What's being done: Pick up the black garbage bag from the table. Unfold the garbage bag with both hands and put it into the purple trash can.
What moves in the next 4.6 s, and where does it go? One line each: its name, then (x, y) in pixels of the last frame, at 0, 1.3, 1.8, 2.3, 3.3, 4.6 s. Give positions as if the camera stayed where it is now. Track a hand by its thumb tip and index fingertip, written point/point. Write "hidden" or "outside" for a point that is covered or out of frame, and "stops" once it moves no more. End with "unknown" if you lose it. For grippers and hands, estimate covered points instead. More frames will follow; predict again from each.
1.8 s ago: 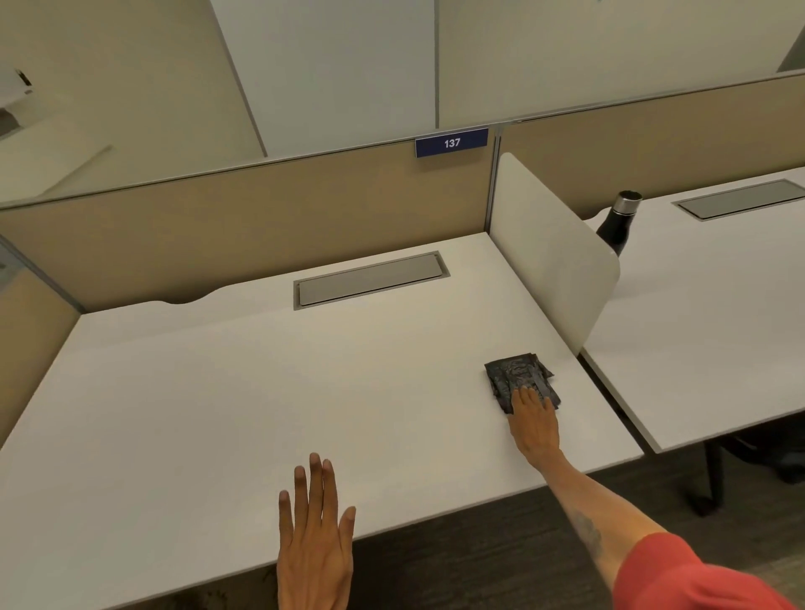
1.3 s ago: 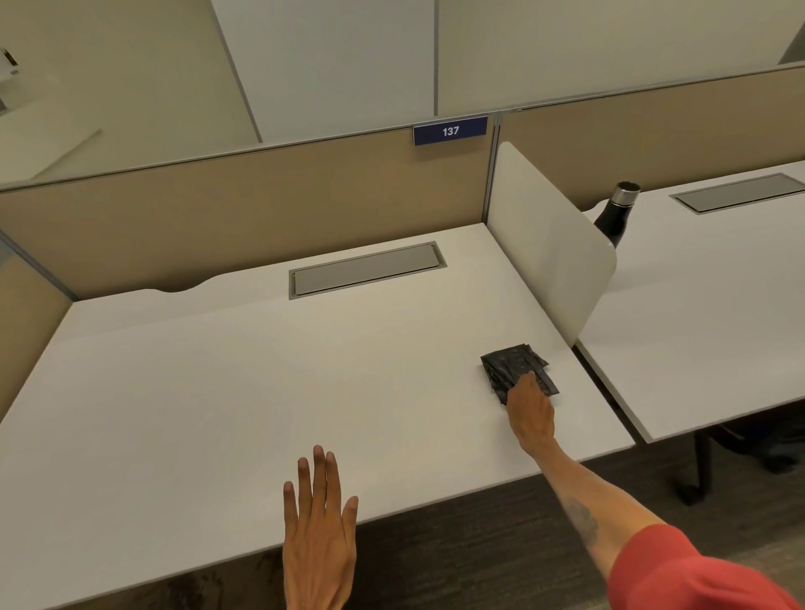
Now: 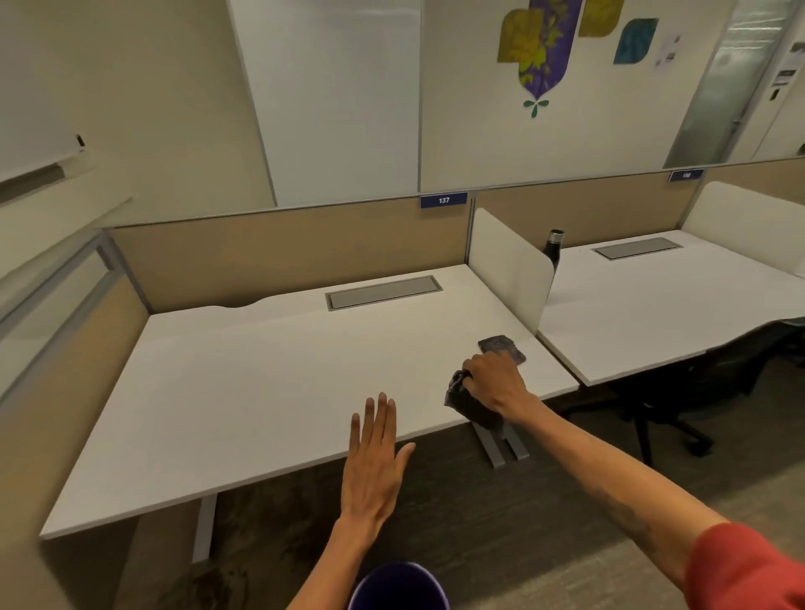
black garbage bag: (468, 400) (423, 514) (431, 533) (426, 496) (408, 533) (396, 570)
left hand: (411, 444)/(387, 402) (402, 466)/(423, 491) (363, 525)/(339, 506) (398, 488)/(403, 474) (313, 473)/(310, 479) (360, 566)/(357, 548)
right hand: (469, 373)/(473, 376) (422, 501)/(414, 489) (444, 476)/(442, 470) (417, 461)/(418, 462) (432, 470)/(436, 494) (439, 540)/(426, 536)

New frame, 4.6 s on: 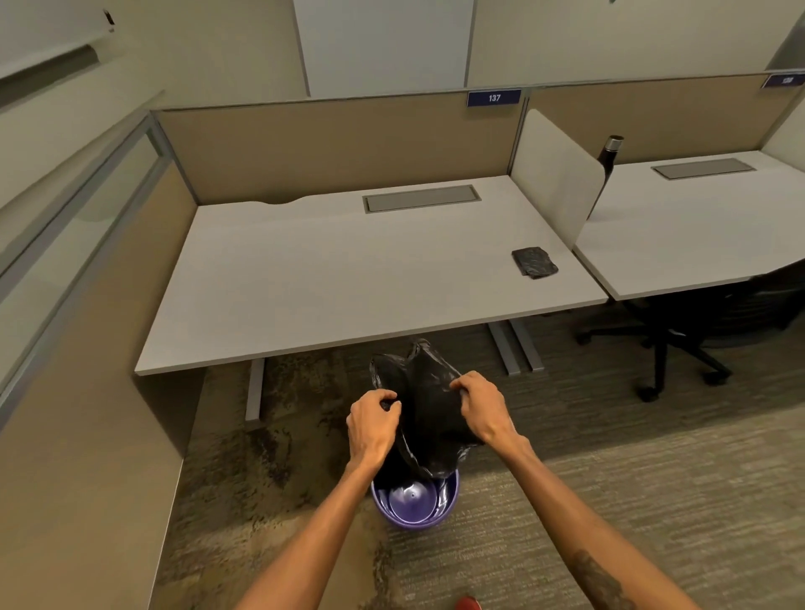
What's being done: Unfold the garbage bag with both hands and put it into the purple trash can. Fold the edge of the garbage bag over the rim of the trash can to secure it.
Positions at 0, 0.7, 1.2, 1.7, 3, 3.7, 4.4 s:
black garbage bag: (424, 413) (445, 406) (435, 425) (431, 455) (424, 474) (421, 466) (416, 477)
left hand: (396, 401)/(393, 390) (409, 446)/(394, 395) (393, 465)/(363, 427) (387, 489)/(364, 448) (401, 483)/(384, 451) (385, 476)/(361, 458) (386, 502)/(371, 488)
right hand: (463, 392)/(451, 389) (491, 411)/(488, 370) (508, 427)/(500, 385) (485, 459)/(489, 418) (459, 477)/(463, 447) (455, 462)/(470, 435) (445, 492)/(450, 469)

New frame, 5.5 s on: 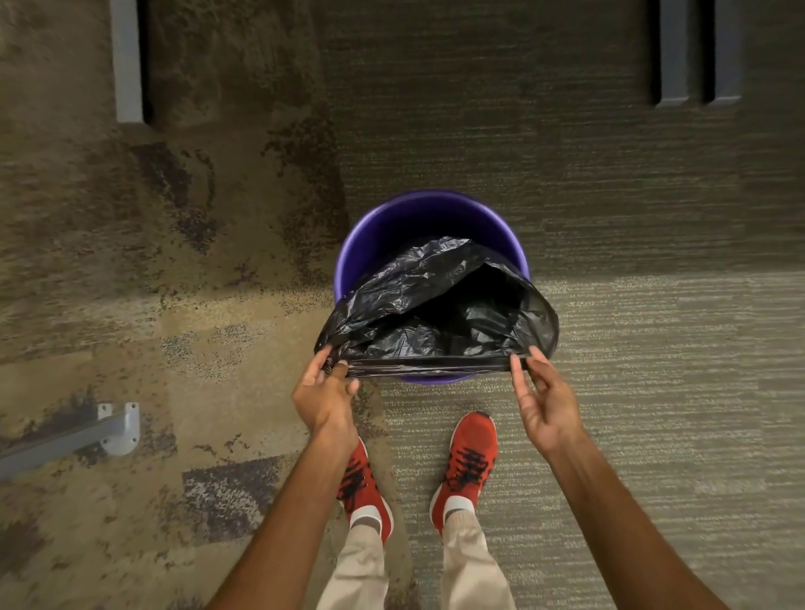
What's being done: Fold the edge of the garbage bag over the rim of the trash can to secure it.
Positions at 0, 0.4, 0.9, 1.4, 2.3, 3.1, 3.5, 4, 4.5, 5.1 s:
black garbage bag: (438, 314) (436, 323) (438, 317) (430, 308) (430, 301) (434, 303) (437, 297) (435, 291) stops
left hand: (345, 368)/(323, 350) (352, 373)/(334, 358) (327, 329)/(336, 328) (314, 299)/(309, 289) (343, 230)/(343, 230) (385, 255)/(384, 200) (393, 221)/(386, 198) (382, 200)/(380, 191) (393, 191)/(373, 194) (396, 197)/(372, 215)
right hand: (523, 365)/(525, 351) (510, 368)/(516, 365) (531, 336)/(526, 337) (531, 305)/(536, 299) (516, 249)/(513, 234) (506, 241)/(503, 212) (507, 226)/(501, 218) (513, 215)/(499, 211) (499, 207)/(498, 209) (482, 196)/(487, 209)

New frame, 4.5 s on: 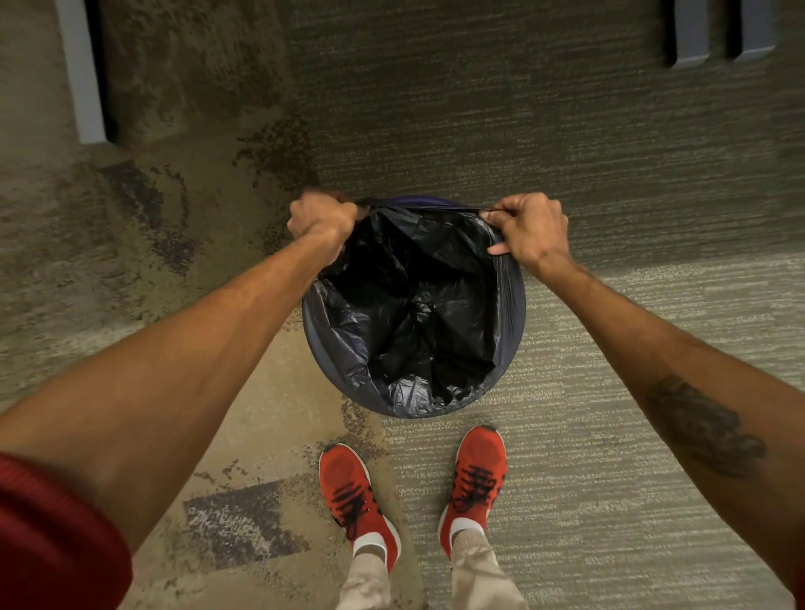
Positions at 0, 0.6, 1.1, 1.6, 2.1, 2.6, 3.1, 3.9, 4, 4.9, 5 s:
purple trash can: (414, 306) (410, 308) (413, 316) (403, 317) (402, 319) (404, 313) (404, 315) (400, 321) (401, 319) (409, 315) (409, 315)
left hand: (360, 205)/(341, 208) (364, 211)/(343, 231) (354, 238)/(353, 272) (312, 260)/(329, 272) (320, 380)/(346, 378) (334, 375)/(349, 370) (310, 377)/(318, 369) (336, 377)/(306, 365) (349, 382)/(313, 365) (413, 362)/(389, 309) (413, 351)/(392, 303)
right hand: (484, 213)/(484, 215) (464, 201)/(473, 213) (470, 222)/(484, 242) (502, 243)/(482, 263) (509, 289)/(493, 291) (499, 300)/(480, 297) (516, 300)/(501, 293) (493, 342)/(497, 316) (485, 350)/(492, 323) (424, 329)/(434, 287) (438, 321)/(442, 287)

